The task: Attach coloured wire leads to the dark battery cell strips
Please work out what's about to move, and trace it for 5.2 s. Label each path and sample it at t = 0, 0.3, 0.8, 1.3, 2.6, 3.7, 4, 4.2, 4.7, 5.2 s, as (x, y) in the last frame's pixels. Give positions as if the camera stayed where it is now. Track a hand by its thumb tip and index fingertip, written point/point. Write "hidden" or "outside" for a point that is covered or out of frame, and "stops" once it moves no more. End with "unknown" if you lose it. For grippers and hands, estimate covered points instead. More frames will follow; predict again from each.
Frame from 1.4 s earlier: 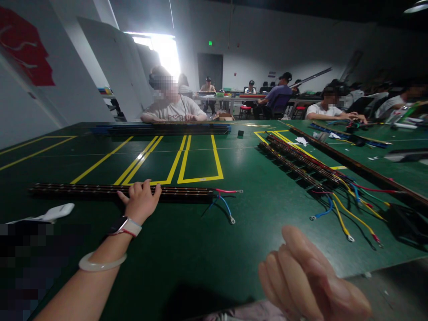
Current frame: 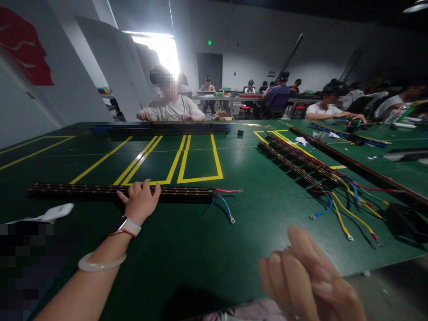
dark cell strip with red and blue leads: (124, 191) (124, 191) (124, 191) (124, 191) (124, 191) (114, 193) (113, 193) stops
left hand: (157, 186)/(151, 182) (157, 185)/(150, 182) (157, 185)/(151, 181) (157, 186)/(150, 181) (151, 186)/(145, 181) (220, 192)/(229, 201) (214, 189)/(217, 193) (212, 190)/(213, 194) (213, 191)/(216, 197) (213, 191)/(220, 194)
right hand: (328, 280)/(314, 285) (346, 290)/(312, 285) (335, 282)/(314, 286) (320, 277)/(304, 280) (218, 198)/(224, 197) (217, 194)/(217, 196) (216, 199)/(215, 198) (214, 201)/(212, 200) (214, 201)/(222, 198) (218, 190)/(228, 194)

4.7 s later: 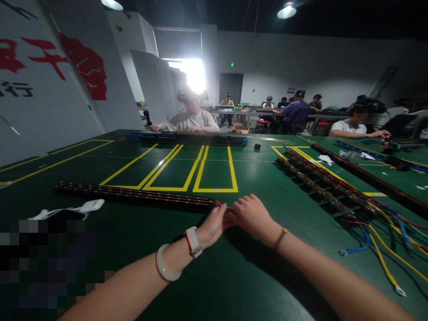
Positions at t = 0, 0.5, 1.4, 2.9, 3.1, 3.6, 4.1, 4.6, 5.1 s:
right hand: (229, 214)/(237, 213) (233, 203)/(243, 209) (230, 197)/(235, 197) (229, 210)/(232, 208) (229, 210)/(229, 212) (225, 217)/(228, 214) (229, 213)/(235, 216) (233, 198)/(241, 203) (235, 201)/(239, 200)

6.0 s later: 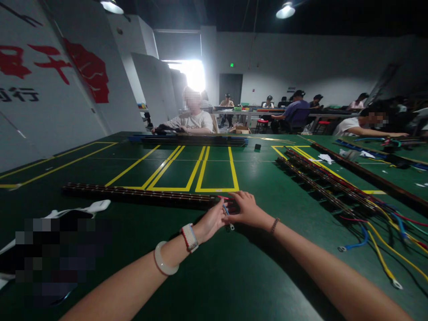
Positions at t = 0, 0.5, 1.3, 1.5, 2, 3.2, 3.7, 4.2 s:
left hand: (225, 199)/(234, 203) (227, 201)/(233, 203) (228, 206)/(230, 211) (228, 206)/(230, 211) (227, 203)/(232, 212) (229, 203)/(225, 221) (243, 232)/(234, 238) (246, 250)/(235, 248)
right hand: (226, 218)/(228, 195) (232, 207)/(232, 206) (225, 218)/(231, 212) (230, 216)/(232, 216) (234, 201)/(242, 203) (233, 200)/(241, 202) (229, 200)/(230, 195) (203, 205)/(212, 197)

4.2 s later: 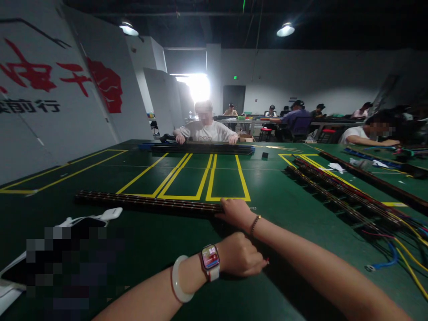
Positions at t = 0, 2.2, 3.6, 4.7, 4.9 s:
dark cell strip with red and blue leads: (150, 202) (201, 176) stops
dark cell strip with yellow and blue leads: (325, 197) (324, 189) (188, 205) stops
left hand: (266, 265)/(252, 263) (264, 262)/(252, 260) (263, 253)/(253, 260) (254, 221)/(258, 241) (252, 219)/(258, 230)
right hand: (215, 214)/(224, 206) (339, 195)/(354, 197) (253, 213)/(255, 207) (252, 219)/(251, 217) (253, 219)/(254, 222)

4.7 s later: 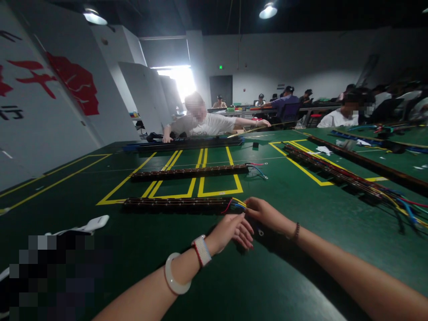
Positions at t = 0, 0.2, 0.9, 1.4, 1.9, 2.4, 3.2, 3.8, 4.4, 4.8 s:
dark cell strip with yellow and blue leads: (178, 205) (178, 205) (168, 206) (166, 206) stops
left hand: (246, 212)/(252, 231) (244, 210)/(251, 220) (235, 205)/(244, 211) (229, 204)/(234, 208) (233, 206)/(238, 209) (232, 205)/(238, 209) (230, 205)/(238, 206) (231, 208)/(238, 206) (237, 213)/(241, 204) (233, 208)/(237, 211)
right hand: (245, 210)/(244, 208) (246, 209)/(247, 212) (236, 208)/(234, 211) (232, 215)/(231, 215) (238, 211)/(249, 211) (244, 201)/(253, 202) (243, 217)/(234, 215) (237, 205)/(230, 202) (208, 200)/(204, 200) (245, 205)/(239, 197)

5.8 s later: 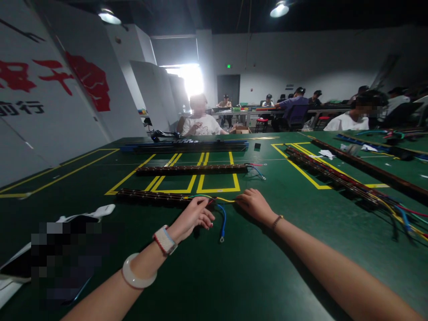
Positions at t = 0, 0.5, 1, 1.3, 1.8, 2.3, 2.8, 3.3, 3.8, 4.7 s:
left hand: (209, 201)/(209, 202) (227, 199)/(226, 201) (231, 214)/(227, 220) (233, 208)/(233, 214) (231, 205)/(232, 212) (230, 207)/(231, 214) (231, 205)/(236, 210) (228, 204)/(233, 209) (226, 201)/(229, 209) (225, 202)/(235, 206)
right hand: (238, 202)/(237, 201) (237, 202)/(237, 203) (234, 209)/(236, 207) (234, 218)/(234, 213) (234, 212)/(234, 212) (239, 213)/(235, 210) (234, 218)/(229, 212) (231, 210)/(232, 208) (241, 202)/(248, 205) (234, 216)/(229, 214)

